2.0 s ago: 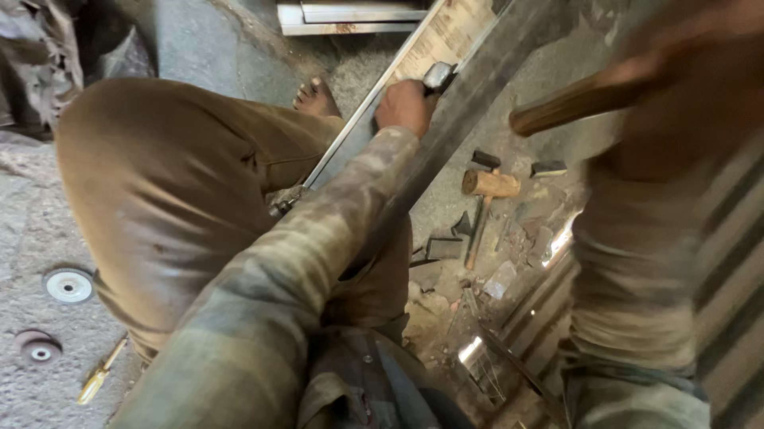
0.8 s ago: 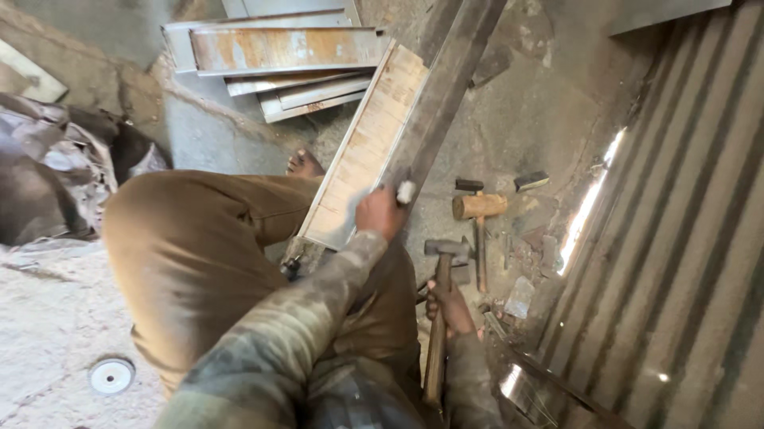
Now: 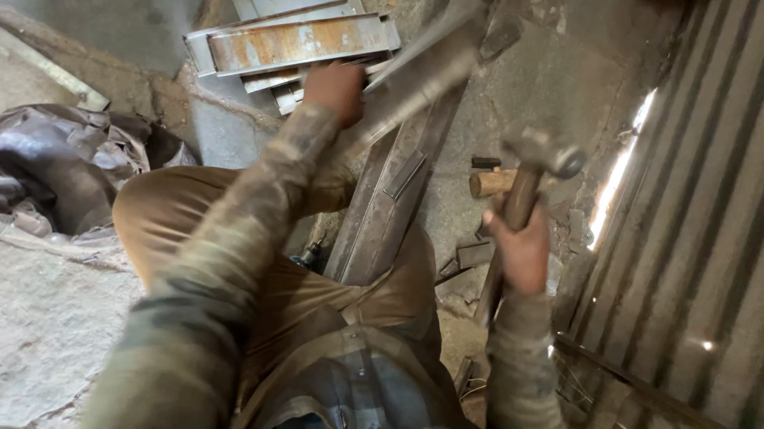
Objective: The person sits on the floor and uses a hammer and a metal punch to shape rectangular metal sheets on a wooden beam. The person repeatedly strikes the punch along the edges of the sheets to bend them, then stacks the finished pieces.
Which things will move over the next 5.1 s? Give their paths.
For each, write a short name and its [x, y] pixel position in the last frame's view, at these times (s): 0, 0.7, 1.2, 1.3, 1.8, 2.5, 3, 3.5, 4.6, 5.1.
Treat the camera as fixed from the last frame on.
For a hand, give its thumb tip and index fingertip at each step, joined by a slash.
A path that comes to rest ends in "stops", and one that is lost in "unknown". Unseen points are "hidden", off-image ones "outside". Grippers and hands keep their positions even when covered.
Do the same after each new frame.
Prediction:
steel-headed hammer with wooden handle: [522, 203] [410, 184] [468, 230] [474, 243] [462, 257] [413, 184] [390, 172] [395, 134] [475, 103] [457, 228]
flat steel punch with shiny head: [406, 175] [406, 175] [406, 175] [406, 175] [364, 172] [354, 195] [359, 206] [373, 149] [406, 58] [450, 206]
pale metal sheet with light rust: [400, 89] [380, 129] [381, 134] [384, 135] [374, 132] [374, 132] [374, 132] [374, 132] [374, 132] [386, 137]
left hand: [354, 101]/[361, 96] [359, 143]/[340, 113] [345, 149]/[345, 141] [353, 151]/[352, 137] [368, 197]/[367, 192] [369, 199]/[357, 190] [368, 209]/[365, 204] [384, 160]/[371, 163] [418, 92]/[404, 83] [362, 132]/[348, 124]
right hand: [483, 214]/[515, 190] [387, 178]/[398, 160] [446, 226]/[454, 215] [453, 240]/[461, 229] [442, 260]/[451, 252] [394, 222]/[404, 192] [389, 204]/[396, 150] [394, 149]/[395, 102] [454, 116]/[464, 104] [462, 202]/[450, 206]

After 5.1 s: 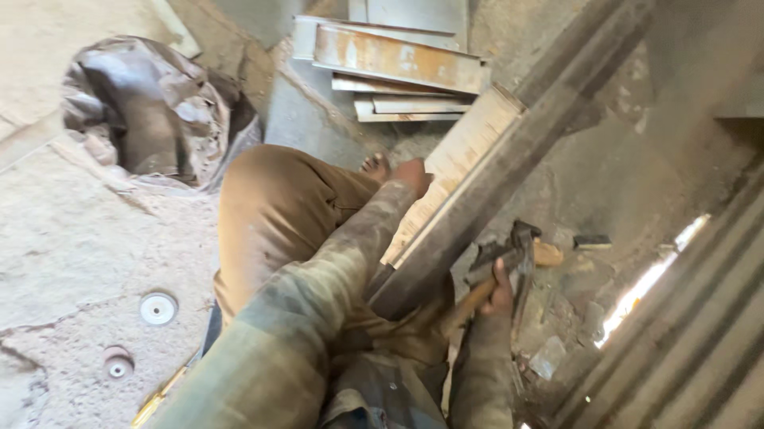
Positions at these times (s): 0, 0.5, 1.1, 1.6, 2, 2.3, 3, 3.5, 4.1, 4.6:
steel-headed hammer with wooden handle: [487, 286] [479, 345] [446, 342] [445, 336] [456, 308] [461, 315] [499, 273] [514, 184] [621, 134] [592, 171]
flat steel punch with shiny head: [492, 265] [475, 325] [450, 319] [447, 317] [460, 293] [457, 300] [415, 272] stops
short steel chisel punch: hidden hidden hidden hidden [463, 271] [449, 254] [430, 214] [444, 196] [501, 127] [495, 124]
pale metal sheet with light rust: [451, 176] [257, 32] [265, 62] stops
rusty orange flanged metal sheet: [400, 60] [400, 60] [372, 33] [429, 171] [445, 161] stops
left hand: [433, 166]/[421, 152] [263, 11]/[259, 13] [317, 16]/[319, 23] [451, 135]/[445, 107] [480, 238]/[472, 224] [456, 258]/[448, 249] [429, 221]/[427, 199] [446, 205]/[432, 203] [500, 143]/[486, 143] [496, 139]/[484, 132]
right hand: [501, 263]/[488, 262] [484, 323]/[470, 318] [459, 327]/[444, 319] [461, 312]/[449, 302] [471, 296]/[461, 286] [461, 296]/[461, 285] [484, 275]/[494, 262] [505, 208]/[529, 166] [596, 115]/[633, 62] [573, 185]/[603, 149]

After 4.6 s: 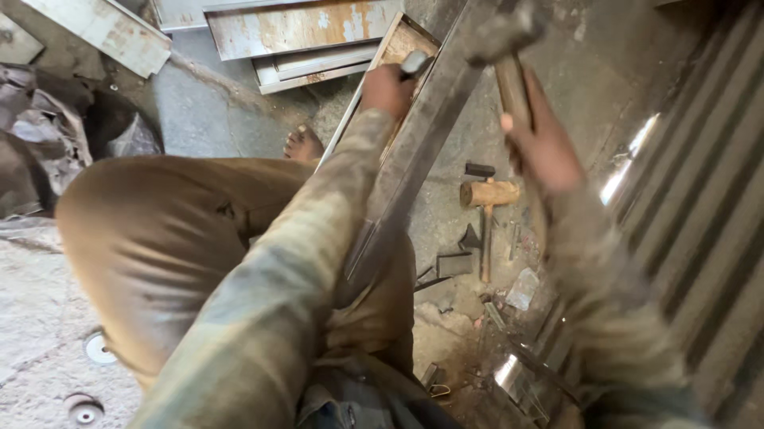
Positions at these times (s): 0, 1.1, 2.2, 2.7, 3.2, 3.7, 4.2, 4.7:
steel-headed hammer with wooden handle: [516, 101] [418, 311] [471, 153] [413, 156] [478, 82] outside [496, 148] [441, 279]
flat steel punch with shiny head: [361, 250] [352, 204] [370, 175] [367, 169] [394, 108] [422, 52] [433, 59] [433, 269]
left hand: [418, 82]/[404, 76] [352, 215]/[343, 206] [371, 190]/[365, 186] [374, 182]/[364, 180] [401, 123]/[393, 124] [424, 78]/[414, 76] [429, 85]/[419, 82] [378, 143]/[365, 143]
right hand: [496, 123]/[525, 71] [403, 329]/[430, 282] [442, 182]/[508, 95] [407, 188]/[418, 120] [448, 132]/[458, 68] outside [479, 164]/[497, 141] [445, 263]/[432, 261]

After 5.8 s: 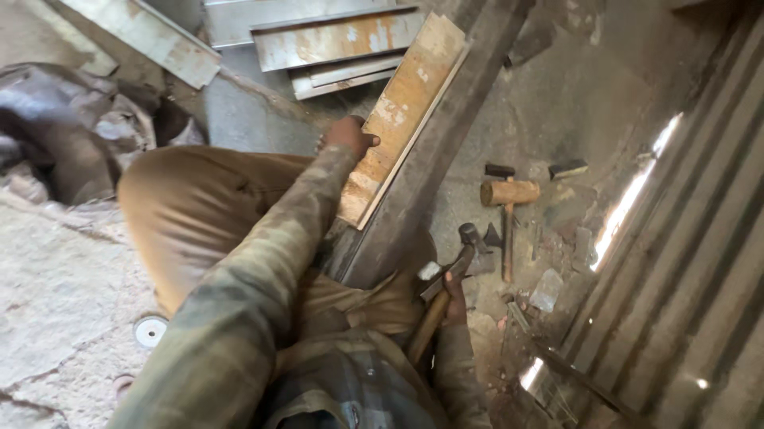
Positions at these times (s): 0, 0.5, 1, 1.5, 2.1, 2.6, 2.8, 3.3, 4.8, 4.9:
steel-headed hammer with wooden handle: [449, 286] [452, 229] [458, 225] [439, 172] [501, 83] [490, 43] [463, 67] [513, 71] [450, 297] [448, 296]
flat steel punch with shiny head: [433, 276] [427, 191] [377, 190] [375, 180] [400, 128] [414, 102] [426, 79] [443, 44] [432, 306] [431, 300]
left hand: [379, 140]/[364, 125] [406, 189]/[417, 159] [377, 192]/[371, 183] [385, 194]/[373, 191] [406, 149]/[398, 146] [420, 118]/[413, 121] [433, 94]/[427, 93] [448, 73]/[434, 70] [320, 37]/[309, 23] [313, 32]/[301, 27]
right hand: [451, 275]/[445, 266] [463, 206]/[446, 208] [434, 242]/[446, 214] [409, 214]/[434, 149] [455, 139]/[483, 65] [466, 81]/[491, 5] [469, 84]/[471, 21] [497, 95]/[511, 71] [448, 288]/[431, 291] [448, 288]/[430, 292]

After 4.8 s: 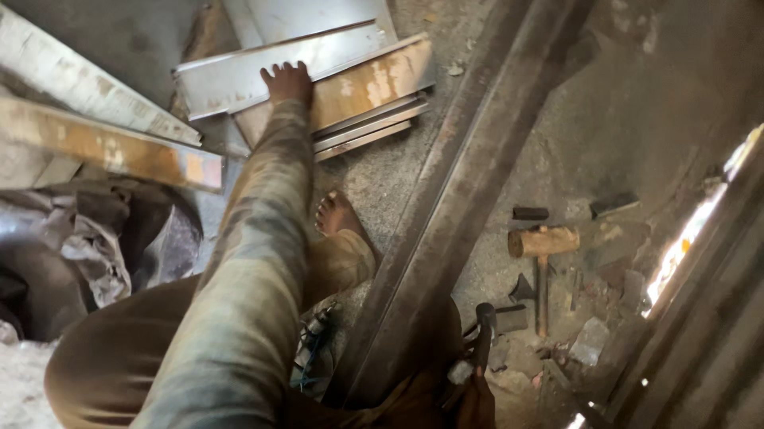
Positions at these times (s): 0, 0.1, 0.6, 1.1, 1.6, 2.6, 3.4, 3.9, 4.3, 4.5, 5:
steel-headed hammer with wooden handle: [477, 363] [475, 361] [467, 371] [435, 365] [501, 377] [442, 357] [488, 426] [458, 419] outside [420, 354] [707, 337]
flat steel punch with shiny head: [458, 377] [457, 369] [454, 363] [409, 386] [386, 398] [386, 398] [379, 298] [368, 287] [383, 296] [381, 293] [407, 251]
short steel chisel punch: hidden hidden hidden [404, 334] [396, 314] [381, 275] [326, 294] hidden hidden hidden hidden
rusty metal sheet with white patches: [340, 93] [326, 81] [411, 186] [405, 182] stops
left hand: [313, 74]/[301, 59] [305, 74]/[290, 68] [388, 233]/[354, 217] [421, 361]/[413, 325] [381, 325]/[379, 300] [387, 288]/[374, 277] [386, 303]/[386, 293] [378, 261]/[357, 244] [398, 288]/[385, 280] [399, 290]/[388, 282] [421, 242]/[410, 235]
right hand: [475, 353]/[456, 354] [475, 353]/[455, 354] [480, 344]/[457, 342] [437, 352]/[428, 335] [493, 376]/[486, 358] [445, 391]/[450, 337] outside/[498, 399] outside/[466, 379] [461, 415]/[490, 351] [430, 384]/[416, 329] [491, 318]/[517, 238]

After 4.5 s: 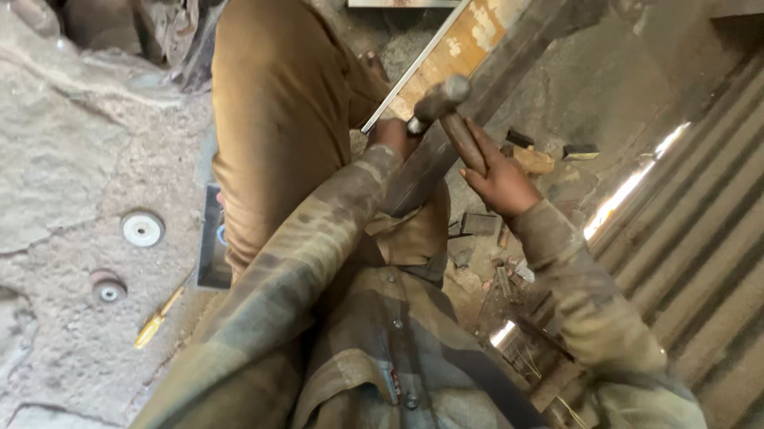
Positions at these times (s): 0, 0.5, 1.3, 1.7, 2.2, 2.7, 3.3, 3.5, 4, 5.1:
steel-headed hammer with wooden handle: [463, 141] [703, 68] [566, 16] outside [545, 136] [457, 242] [444, 249] [443, 249] [469, 220] [490, 117]
flat steel punch with shiny head: [415, 125] [459, 77] [497, 26] outside outside [459, 216] [447, 226] [444, 226] [469, 192] [408, 124]
rusty metal sheet with white patches: [448, 57] [448, 57] [448, 57] [448, 57] [448, 57] [442, 67] [469, 69] [452, 86] [453, 65] [424, 99]
left hand: [418, 145]/[408, 139] [457, 94]/[446, 90] [488, 55]/[474, 56] [511, 24]/[498, 26] [512, 39]/[500, 32] [447, 62]/[439, 14] [468, 108]/[474, 109] [438, 92]/[429, 74] [428, 80]/[424, 35] [408, 143]/[392, 144]
right hand: [461, 172]/[469, 114] [543, 93]/[587, 19] [548, 48]/outside outside [538, 122]/[542, 121] [470, 226]/[453, 223] [454, 235]/[442, 228] [452, 234]/[442, 227] [482, 205]/[469, 206] [469, 159]/[503, 101]

